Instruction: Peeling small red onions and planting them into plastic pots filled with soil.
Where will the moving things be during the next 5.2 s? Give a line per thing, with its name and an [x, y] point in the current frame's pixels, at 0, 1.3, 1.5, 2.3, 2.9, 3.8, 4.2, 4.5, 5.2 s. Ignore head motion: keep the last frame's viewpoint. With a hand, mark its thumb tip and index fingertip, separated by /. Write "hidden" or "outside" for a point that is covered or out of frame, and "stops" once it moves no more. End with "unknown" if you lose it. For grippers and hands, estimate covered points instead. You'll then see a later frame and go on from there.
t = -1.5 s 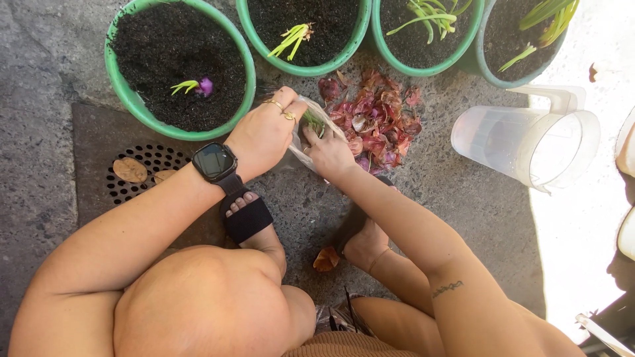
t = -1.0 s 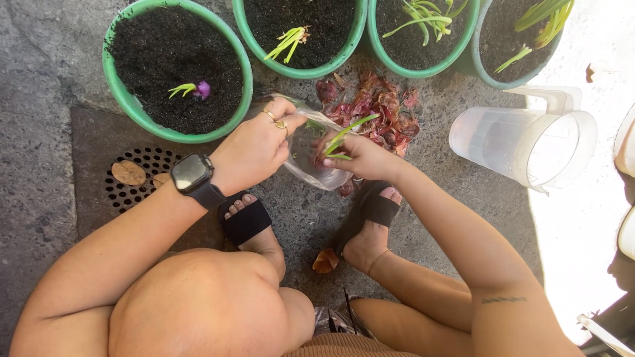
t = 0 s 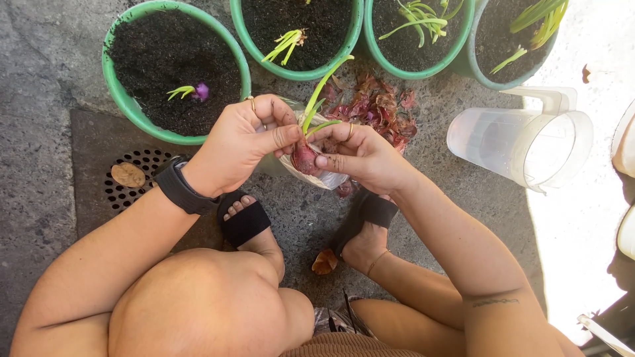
sprouted small red onion: [306, 155] [501, 122] [472, 128] [464, 137] [475, 139] [472, 136] [460, 141] [479, 133] [482, 151]
left hand: [305, 130]/[302, 129] [385, 148]/[381, 146] [411, 134]/[415, 136] [480, 123]/[470, 130] [478, 130]/[465, 140] [430, 158]/[425, 156] [458, 142]/[445, 144] [441, 146]/[429, 152] [491, 125]/[478, 128]
right hand: [312, 169]/[304, 144] [528, 108]/[522, 113] [481, 125]/[483, 122] [438, 146]/[442, 129] [481, 122]/[461, 120] [498, 113]/[492, 120] [457, 130]/[459, 127] [495, 109]/[489, 115] [479, 132]/[471, 129]

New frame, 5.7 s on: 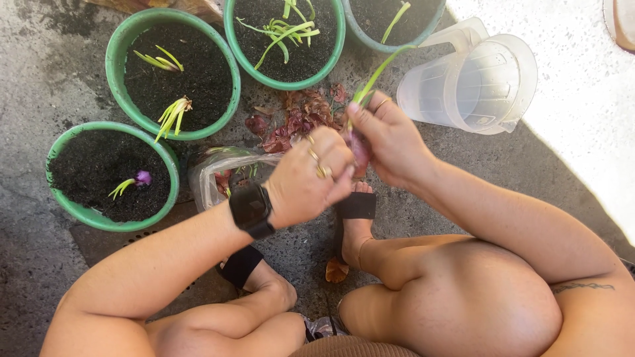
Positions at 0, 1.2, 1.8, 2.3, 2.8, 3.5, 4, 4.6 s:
sprouted small red onion: [358, 145] [344, 141] [355, 124] [340, 138] [337, 133] [350, 120] [339, 138] [334, 145]
left hand: [357, 166]/[348, 166] [331, 136]/[320, 145] [314, 152]/[308, 150] [326, 125]/[329, 133] [310, 122]/[315, 130] [300, 134]/[311, 135] [331, 129]/[328, 125] [327, 128]/[326, 140]
right hand: [357, 101]/[354, 112] [336, 162]/[337, 129] [357, 137]/[356, 112] [334, 156]/[342, 129] [351, 149]/[338, 123] [357, 133]/[343, 107] [328, 161]/[344, 125] [334, 164]/[337, 136]

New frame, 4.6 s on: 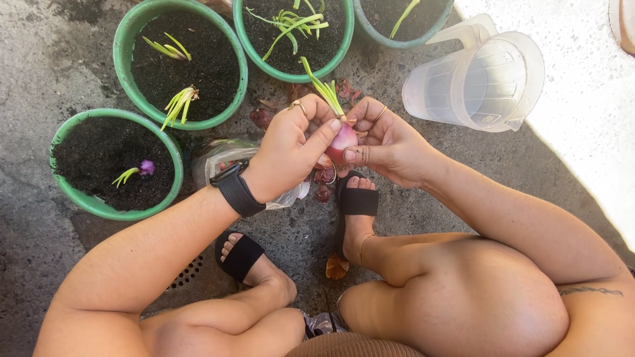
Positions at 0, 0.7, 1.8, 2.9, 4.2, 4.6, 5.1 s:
sprouted small red onion: [342, 138] [360, 109] [323, 122] [354, 125] [355, 143] [354, 151] [353, 142]
left hand: [337, 120]/[335, 132] [331, 142]/[332, 150] [335, 137]/[323, 109] [344, 151]/[339, 116] [350, 128]/[348, 116] [357, 142]/[344, 143] [356, 151]/[336, 154]
right hand: [342, 157]/[345, 129] [367, 121]/[365, 109] [343, 133]/[351, 124] [363, 108]/[349, 107] [363, 119]/[344, 122] [351, 124]/[335, 132] [355, 114]/[344, 130]

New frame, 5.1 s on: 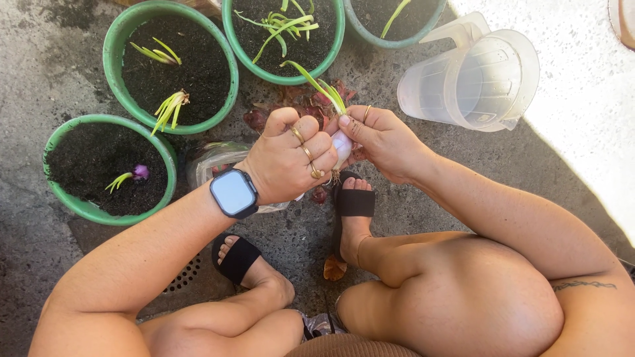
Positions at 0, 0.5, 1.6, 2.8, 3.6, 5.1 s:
sprouted small red onion: [340, 145] [370, 113] [350, 124] [123, 209] [105, 188] [36, 174]
left hand: [341, 155]/[323, 158] [330, 164]/[322, 167] [213, 151]/[223, 142] [133, 166]/[105, 158] [153, 215]/[110, 151] [169, 214]/[147, 161]
right hand: [343, 117]/[332, 132] [388, 91]/[363, 94] [373, 102]/[349, 101] [175, 182]/[171, 183] [146, 162]/[145, 164] [85, 157]/[73, 145]

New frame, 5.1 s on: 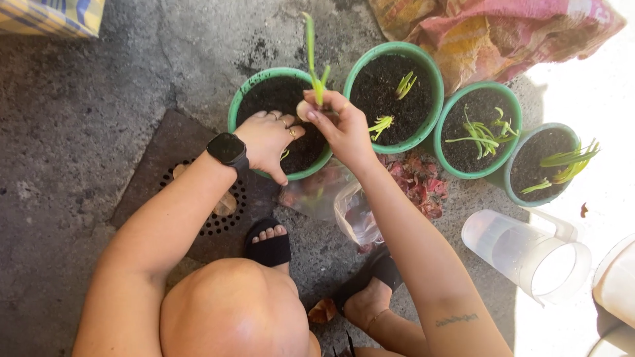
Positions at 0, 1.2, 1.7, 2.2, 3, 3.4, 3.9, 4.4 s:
sprouted small red onion: [309, 109] [282, 112] stops
left hand: [286, 185]/[300, 132] [286, 179]/[294, 140] [286, 183]/[297, 142] [278, 160]/[268, 140] [252, 139]/[266, 126] [259, 144]/[278, 127] [258, 140]/[271, 131] [256, 137]/[267, 125]
right hand: [311, 111]/[311, 96] [282, 111]/[283, 116] [300, 116]/[289, 112] [312, 149]/[302, 151] [308, 135]/[288, 139] [312, 134]/[289, 131] [314, 124]/[298, 116] [312, 119]/[291, 103]

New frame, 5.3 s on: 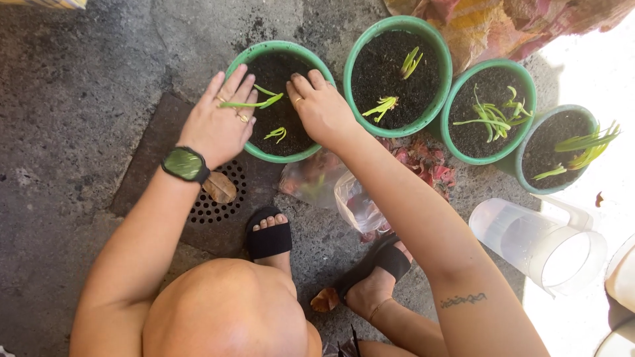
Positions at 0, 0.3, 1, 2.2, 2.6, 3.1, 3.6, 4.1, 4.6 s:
left hand: [256, 122]/[260, 94] [266, 128]/[270, 109] [258, 121]/[268, 108] [255, 121]/[264, 117] [259, 120]/[253, 115] [259, 118]/[268, 107] [259, 128]/[258, 112] [251, 124]/[249, 113] [253, 102]/[246, 99]
right hand: [298, 102]/[288, 83] [306, 115]/[293, 96] [304, 119]/[294, 107] [306, 125]/[294, 127] [307, 121]/[292, 106] [306, 122]/[290, 114] [309, 138]/[291, 126] [315, 134]/[294, 128] [316, 117]/[297, 123]

